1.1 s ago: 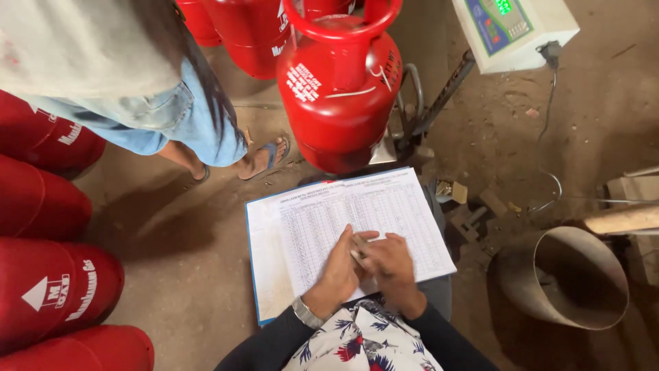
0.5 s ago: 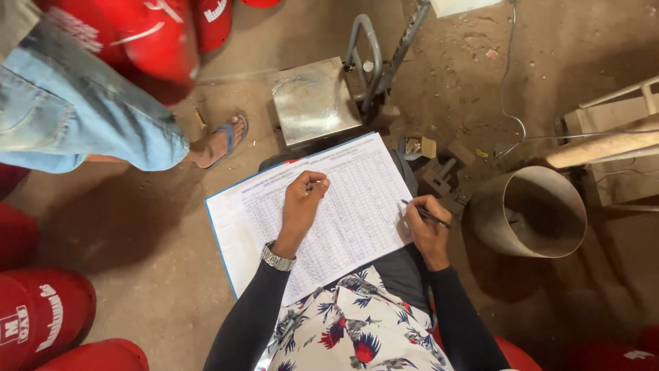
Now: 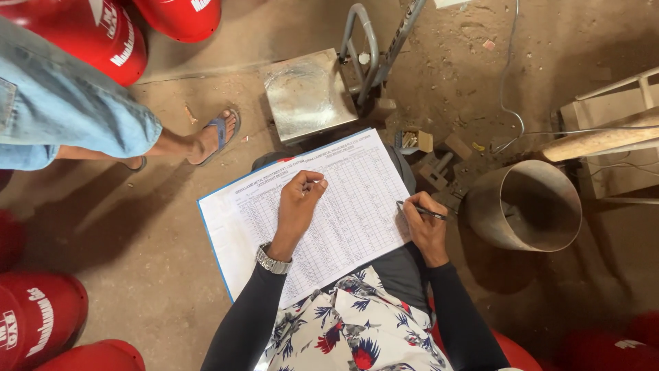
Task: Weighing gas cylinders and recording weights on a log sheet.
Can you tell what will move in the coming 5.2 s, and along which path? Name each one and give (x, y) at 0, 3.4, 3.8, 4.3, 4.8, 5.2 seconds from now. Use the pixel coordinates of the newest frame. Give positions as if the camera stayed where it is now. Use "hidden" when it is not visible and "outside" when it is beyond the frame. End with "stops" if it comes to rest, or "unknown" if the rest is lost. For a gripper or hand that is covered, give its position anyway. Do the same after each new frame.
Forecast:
black pen: (422, 210) hidden hidden hidden hidden (400, 178)
small dark pen cap: (310, 185) hidden hidden hidden hidden (329, 196)

